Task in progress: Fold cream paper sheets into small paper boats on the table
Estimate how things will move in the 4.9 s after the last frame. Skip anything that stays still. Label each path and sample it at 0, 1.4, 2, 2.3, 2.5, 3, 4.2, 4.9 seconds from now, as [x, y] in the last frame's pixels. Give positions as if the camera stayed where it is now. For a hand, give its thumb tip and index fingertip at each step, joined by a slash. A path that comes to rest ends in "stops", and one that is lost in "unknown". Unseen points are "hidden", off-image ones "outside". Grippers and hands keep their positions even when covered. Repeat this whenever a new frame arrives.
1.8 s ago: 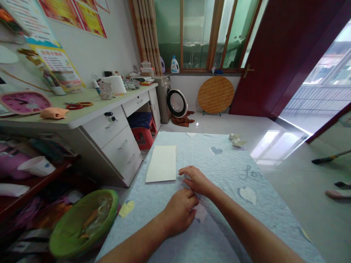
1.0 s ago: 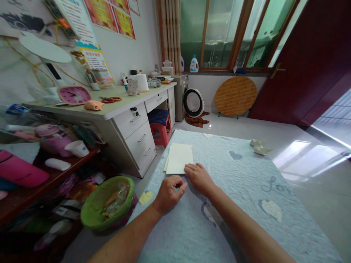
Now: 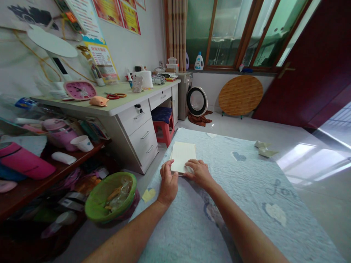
cream paper sheet: [183, 156] [200, 153] [208, 155] [208, 155] [208, 154] [210, 155] [227, 175] [223, 194]
left hand: [175, 172]/[174, 162] [190, 184]/[197, 175] [191, 185]/[196, 177] [193, 184]/[197, 175] [197, 180]/[197, 167] [192, 175]/[197, 168] [190, 173]/[193, 171] [215, 204]/[215, 202]
right hand: [184, 174]/[185, 166] [202, 166]/[200, 167] [211, 167]/[211, 170] [213, 166]/[213, 170] [213, 167]/[213, 171] [216, 167]/[216, 169] [241, 186]/[254, 174] [252, 239]/[247, 201]

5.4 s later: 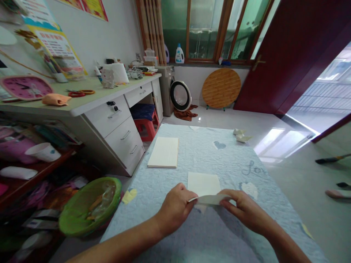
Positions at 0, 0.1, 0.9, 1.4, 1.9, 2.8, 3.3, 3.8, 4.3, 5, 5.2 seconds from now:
left hand: [198, 200]/[195, 209] [196, 197]/[195, 207] [188, 189]/[193, 186] [192, 191]/[194, 188] [190, 199]/[197, 190] [193, 204]/[200, 191] [196, 204]/[200, 191] [206, 236]/[206, 196] [200, 233]/[204, 196] [193, 228]/[192, 204] [192, 227]/[192, 205]
right hand: [221, 199]/[219, 206] [220, 196]/[220, 203] [216, 187]/[217, 181] [216, 187]/[216, 183] [216, 186]/[216, 183] [216, 187]/[216, 183] [216, 186]/[216, 182] [217, 189]/[213, 186] [206, 195]/[203, 199] [198, 198]/[200, 190] [207, 197]/[207, 181]

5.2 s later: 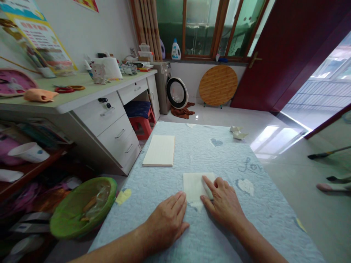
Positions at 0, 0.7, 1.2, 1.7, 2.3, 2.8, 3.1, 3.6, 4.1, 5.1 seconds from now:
left hand: [188, 226]/[189, 203] [188, 212]/[190, 203] [193, 200]/[197, 195] [185, 185]/[193, 186] [195, 197]/[200, 196] [191, 199]/[194, 201] [192, 197]/[194, 194] [190, 195]/[194, 191] [190, 199]/[193, 196] [190, 199]/[194, 191]
right hand: [204, 195]/[203, 178] [219, 197]/[213, 182] [213, 197]/[205, 197] [220, 194]/[216, 195] [215, 199]/[208, 201] [211, 202]/[207, 205] [211, 194]/[210, 199] [210, 190]/[211, 181] stops

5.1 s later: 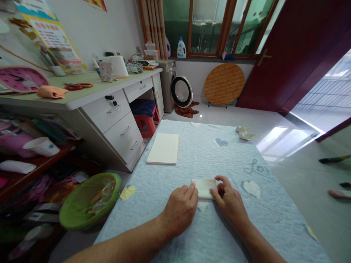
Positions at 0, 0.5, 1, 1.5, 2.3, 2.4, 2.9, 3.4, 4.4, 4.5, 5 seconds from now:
left hand: [193, 199]/[197, 191] [200, 210]/[199, 194] [204, 223]/[200, 194] [196, 217]/[197, 196] [192, 203]/[193, 194] [193, 203]/[193, 193] [195, 205]/[196, 195] [191, 210]/[193, 198] [192, 208]/[198, 204] [193, 209]/[200, 204] [189, 212]/[199, 203]
right hand: [213, 188]/[214, 181] [214, 189]/[215, 181] [215, 190]/[211, 185] [205, 200]/[200, 202] [205, 199]/[201, 202] [206, 199]/[201, 201] [208, 200]/[199, 198] [202, 201]/[198, 202] [203, 210]/[196, 200] [202, 211]/[195, 199] [205, 217]/[199, 201]

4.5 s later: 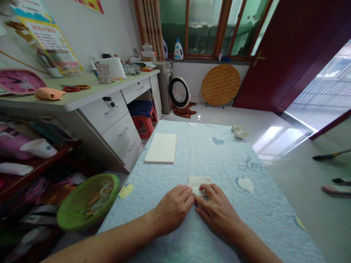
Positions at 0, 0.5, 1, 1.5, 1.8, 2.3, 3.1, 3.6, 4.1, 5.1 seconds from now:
left hand: [190, 205]/[196, 200] [186, 209]/[196, 199] [186, 208]/[193, 199] [190, 195]/[192, 178] [192, 198]/[191, 178] [189, 189]/[194, 189] [193, 191]/[199, 189] [189, 192]/[195, 187] [190, 189]/[193, 189] [198, 202]/[202, 196]
right hand: [199, 207]/[192, 196] [201, 213]/[195, 197] [220, 213]/[213, 198] [210, 191]/[208, 175] [211, 189]/[206, 182] [216, 190]/[212, 187] [208, 195]/[204, 192] [202, 196]/[203, 203] [205, 189]/[207, 196] [205, 187]/[207, 195]

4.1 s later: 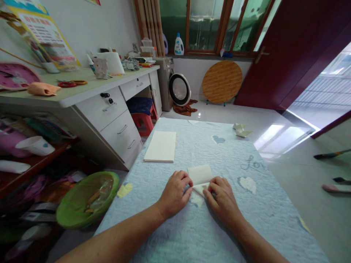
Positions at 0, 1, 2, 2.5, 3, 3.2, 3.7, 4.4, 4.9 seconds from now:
left hand: [190, 189]/[194, 188] [199, 202]/[203, 195] [195, 211]/[200, 197] [191, 208]/[198, 196] [202, 213]/[200, 190] [202, 213]/[200, 189] [203, 213]/[200, 189] [201, 214]/[199, 191] [201, 215]/[199, 191]
right hand: [206, 189]/[208, 196] [206, 187]/[208, 194] [207, 187]/[209, 191] [207, 186]/[209, 192] [209, 187]/[209, 187] [208, 187]/[205, 190] [203, 193]/[198, 193] [203, 198]/[197, 193] [210, 207]/[204, 197]

